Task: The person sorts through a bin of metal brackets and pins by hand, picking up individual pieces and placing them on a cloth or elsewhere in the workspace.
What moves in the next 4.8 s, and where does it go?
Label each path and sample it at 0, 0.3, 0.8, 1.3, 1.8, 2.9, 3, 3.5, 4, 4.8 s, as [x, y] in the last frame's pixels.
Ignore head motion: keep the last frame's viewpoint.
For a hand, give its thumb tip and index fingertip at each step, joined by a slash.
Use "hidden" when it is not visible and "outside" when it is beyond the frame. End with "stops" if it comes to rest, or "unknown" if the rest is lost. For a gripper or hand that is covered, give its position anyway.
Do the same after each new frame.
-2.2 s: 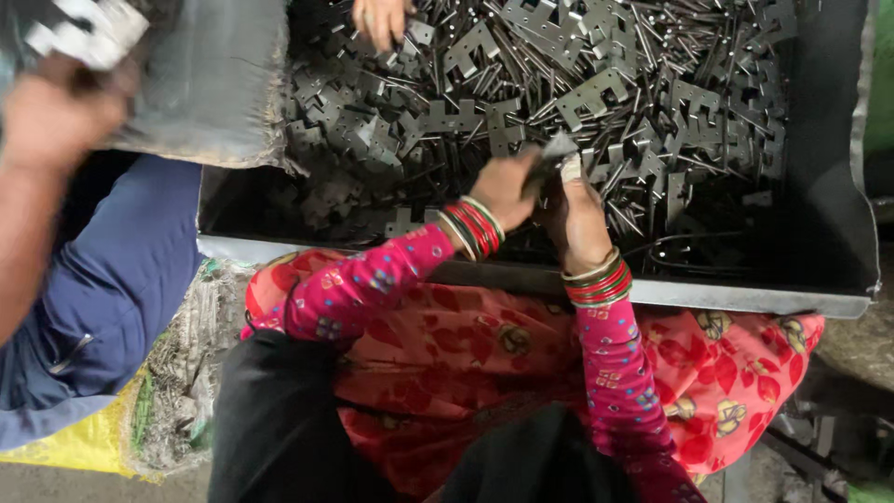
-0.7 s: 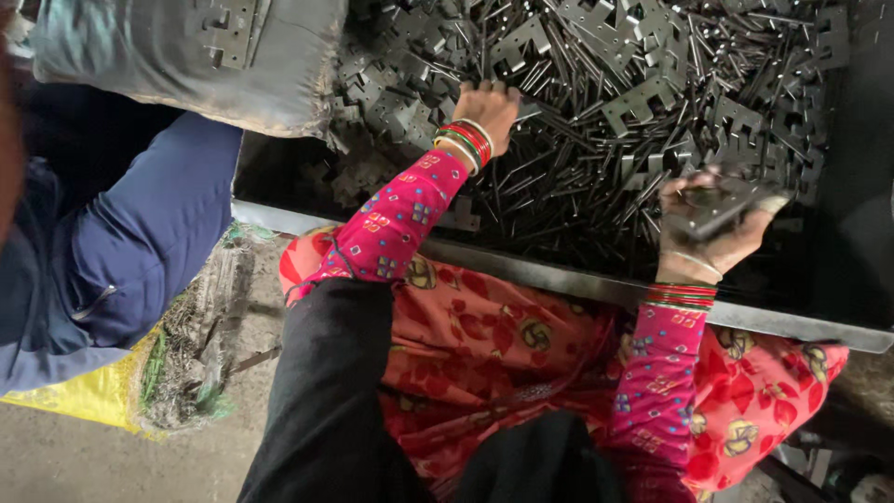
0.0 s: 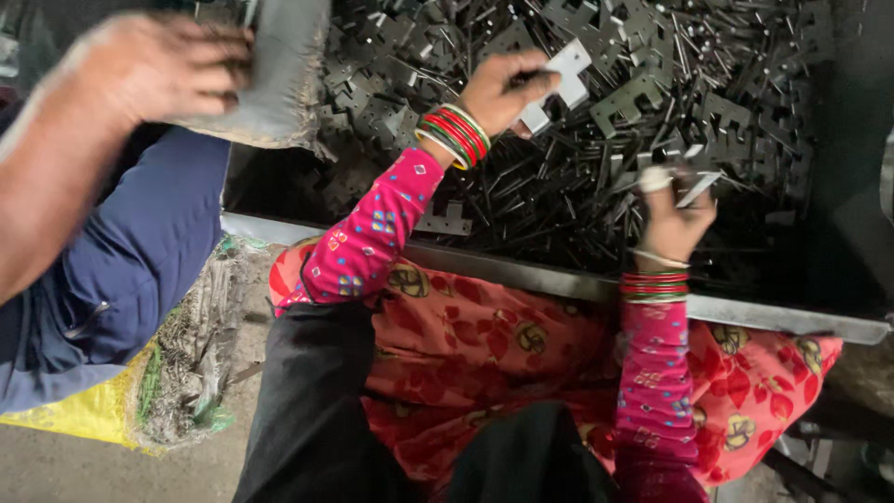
notched steel hinge leaf: [694, 187] [637, 205] [432, 137] [220, 67] hidden hidden hidden hidden hidden hidden
notched steel hinge leaf: [555, 85] [591, 148] [390, 106] [209, 68] hidden hidden hidden hidden hidden hidden
notched steel hinge leaf: [626, 103] [626, 103] [614, 100] [662, 115] [674, 166] [560, 150] [523, 124] [373, 89] [237, 57] hidden
notched steel hinge leaf: hidden hidden hidden hidden hidden hidden hidden [693, 199] [793, 281] [716, 181]
left hand: [552, 90]/[555, 74] [610, 178]/[601, 146] [303, 24]/[302, 26] [428, 96]/[426, 96] [480, 217]/[481, 200] [540, 179]/[547, 144] [508, 138]/[514, 99] [212, 34]/[215, 40] [470, 128]/[471, 121] [522, 88]/[543, 35]
right hand: [649, 176]/[658, 173] [654, 189]/[624, 180] [614, 118]/[639, 107] [653, 137]/[668, 131] [650, 164]/[649, 143] [599, 203]/[605, 183] [630, 200]/[654, 181] [692, 204]/[707, 199] [870, 261]/[829, 222] [684, 156]/[696, 154]

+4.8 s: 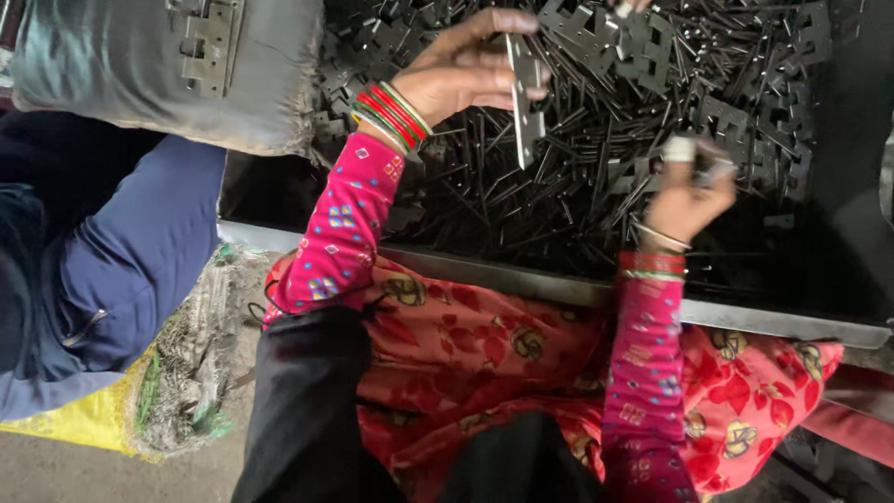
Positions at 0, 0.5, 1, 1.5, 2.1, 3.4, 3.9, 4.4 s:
notched steel hinge leaf: [705, 170] [591, 206] [399, 124] [230, 51] [230, 51] hidden hidden hidden
notched steel hinge leaf: [525, 98] [579, 202] [397, 126] [222, 54] [222, 54] hidden hidden hidden
notched steel hinge leaf: hidden hidden hidden [632, 184] [706, 192] [577, 146] hidden hidden
left hand: [507, 82]/[529, 29] [585, 212]/[581, 184] [351, 35]/[351, 35] [344, 17]/[345, 14] [425, 112]/[423, 103] [543, 163]/[551, 128] [292, 24]/[294, 29] unknown
right hand: [677, 148]/[688, 145] [615, 189]/[597, 197] [649, 173]/[673, 171] [620, 173]/[633, 171] [702, 183]/[691, 177] [659, 200]/[680, 199] [687, 200]/[706, 195] [682, 199]/[697, 193]

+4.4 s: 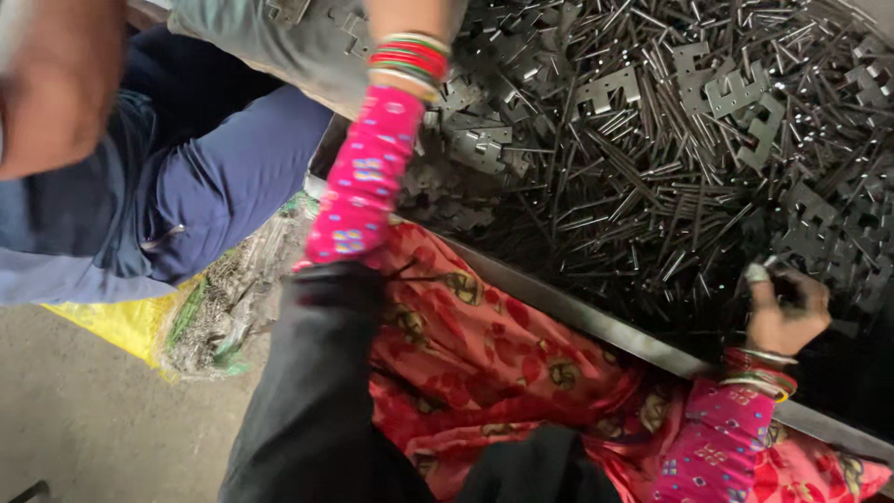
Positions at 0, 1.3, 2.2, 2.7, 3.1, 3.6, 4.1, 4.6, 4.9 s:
notched steel hinge leaf: [784, 282] [791, 338] [636, 98] [473, 50] [378, 22] [378, 22] [378, 22] hidden hidden
notched steel hinge leaf: hidden [654, 147] [619, 98] [462, 49] [371, 21] [371, 21] [371, 21] hidden hidden
notched steel hinge leaf: hidden hidden hidden [810, 291] [787, 299] [775, 310] [574, 237] [745, 287] [679, 230]
notched steel hinge leaf: hidden hidden hidden hidden hidden hidden [557, 140] [673, 132] [670, 230]
right hand: [756, 284]/[773, 282] [778, 313]/[790, 315] [761, 282]/[780, 272] [801, 273]/[807, 268] [838, 318]/[833, 309] [766, 296]/[759, 275] [567, 248]/[577, 240] [732, 275]/[724, 259] [686, 249]/[669, 235]

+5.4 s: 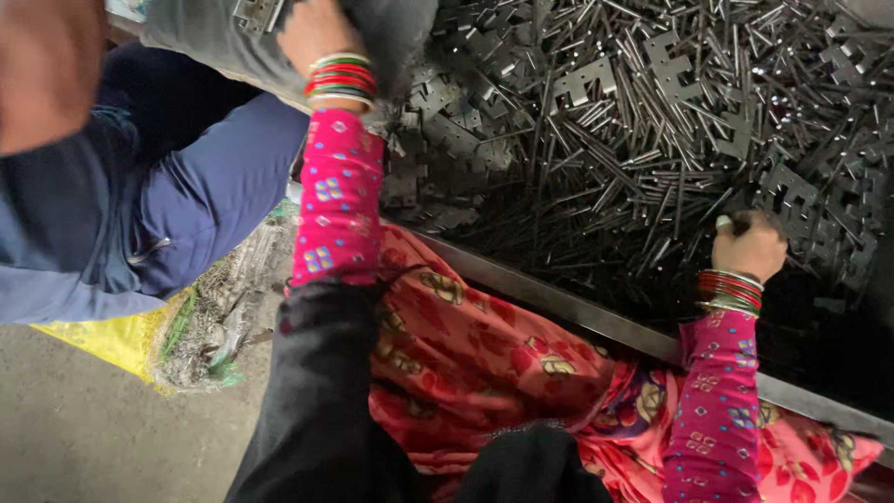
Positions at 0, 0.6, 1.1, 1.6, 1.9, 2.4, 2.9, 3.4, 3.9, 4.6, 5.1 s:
notched steel hinge leaf: [260, 13] [350, 46] [350, 46] [350, 46] [350, 46] [350, 46] hidden hidden hidden hidden hidden
notched steel hinge leaf: [253, 13] [343, 44] [343, 44] [343, 44] [343, 44] [343, 44] hidden hidden hidden hidden hidden
notched steel hinge leaf: [745, 224] [810, 249] [732, 251] [757, 293] [682, 257] [710, 285] [663, 198] [517, 29] [358, 42] hidden hidden
notched steel hinge leaf: hidden hidden [528, 91] [608, 108] [634, 168] [668, 215] [656, 198] [512, 29] [350, 42] hidden hidden
left hand: [331, 4]/[332, 10] [500, 120]/[501, 116] [527, 112]/[515, 96] [574, 114]/[591, 87] [621, 167]/[625, 149] [663, 238]/[660, 219] [627, 218]/[636, 194] [494, 65]/[493, 70] [509, 60]/[494, 49] [347, 62]/[360, 60] [580, 195]/[571, 181]
right hand: [724, 224]/[737, 222] [858, 268]/[875, 268] [716, 234]/[709, 248] [728, 271]/[740, 277] [663, 265]/[688, 264] [721, 273]/[703, 257] [740, 312]/[766, 307] [807, 314]/[818, 309] [740, 293]/[759, 284] [775, 293]/[803, 275] [698, 270]/[713, 241]

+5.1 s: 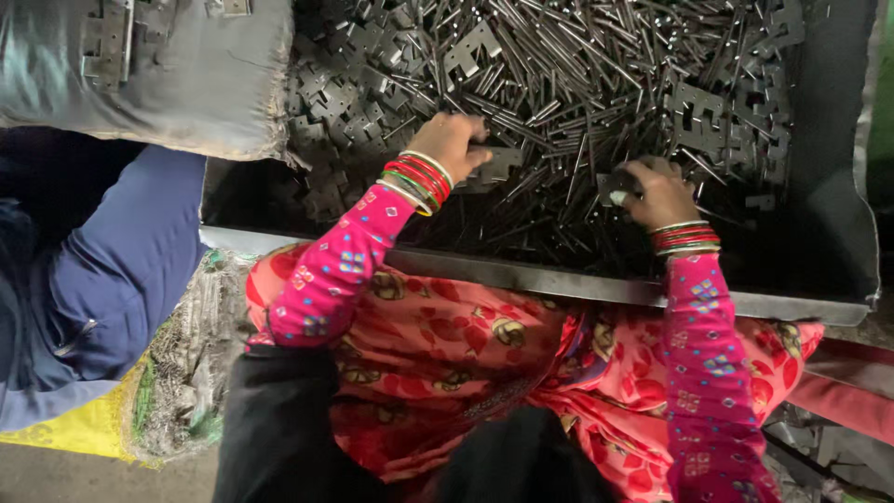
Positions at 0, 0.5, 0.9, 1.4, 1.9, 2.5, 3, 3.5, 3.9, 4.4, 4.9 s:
bent U-shaped metal rod: [681, 219] [681, 219] [681, 219] [681, 219] [681, 219] [689, 179] [604, 178] [584, 111] [579, 121] [585, 100] [592, 76]
notched steel hinge leaf: [622, 186] [743, 152] [586, 137] [625, 201] [516, 91] [93, 63] hidden hidden hidden hidden hidden
notched steel hinge leaf: [492, 168] [492, 168] [511, 154] [539, 135] [511, 92] [83, 66] hidden hidden hidden hidden hidden
left hand: [483, 157]/[472, 144] [489, 158]/[489, 138] [495, 154]/[493, 136] [539, 149]/[533, 133] [476, 119]/[482, 91] [241, 31]/[207, 24] [566, 189]/[571, 168] [498, 110]/[509, 110] [497, 130]/[500, 121] [494, 109]/[504, 100] [495, 93]/[506, 81]
right hand: [617, 198]/[623, 166] [760, 155]/[753, 131] [576, 147]/[601, 149] [631, 179]/[603, 168] [695, 198]/[705, 187] [722, 208]/[722, 194] [610, 200]/[599, 175] [708, 217]/[732, 202] [752, 183]/[755, 173] [703, 198]/[726, 193] [710, 269]/[706, 252]

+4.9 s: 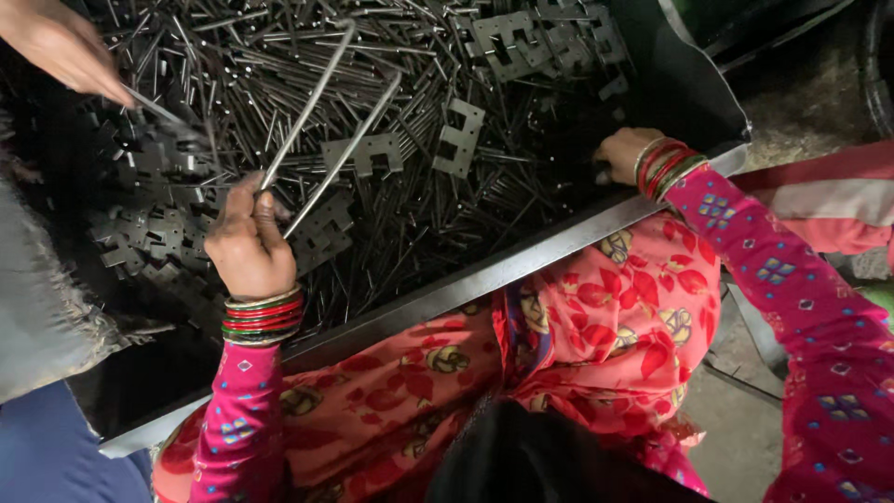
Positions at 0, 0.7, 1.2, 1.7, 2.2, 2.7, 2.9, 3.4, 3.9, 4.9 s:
bent U-shaped metal rod: [324, 133] [318, 120] [338, 129] [340, 136] [352, 142] [366, 146] [365, 149] [350, 125] [471, 148] [378, 121]
notched steel hinge leaf: hidden [616, 78] [610, 80] [489, 150] [481, 164] stops
bunch of steel hinge leaves: hidden hidden hidden hidden hidden [605, 145] [600, 148] [522, 146] [503, 117] [503, 117]
left hand: [259, 194]/[262, 175] [249, 200]/[252, 182] [269, 204]/[268, 184] [271, 206]/[273, 184] [287, 202]/[287, 184] [295, 205]/[297, 186] [297, 206]/[299, 188] [280, 195]/[280, 172] [404, 249]/[407, 221] [412, 226]/[409, 190]
right hand: [605, 179]/[594, 162] [621, 86]/[632, 75] [603, 120]/[626, 88] [577, 93]/[593, 85] [577, 141]/[602, 106] [603, 161]/[603, 125] [612, 170]/[605, 152] [592, 121]/[593, 89] [458, 237]/[453, 200] [496, 204]/[499, 179]

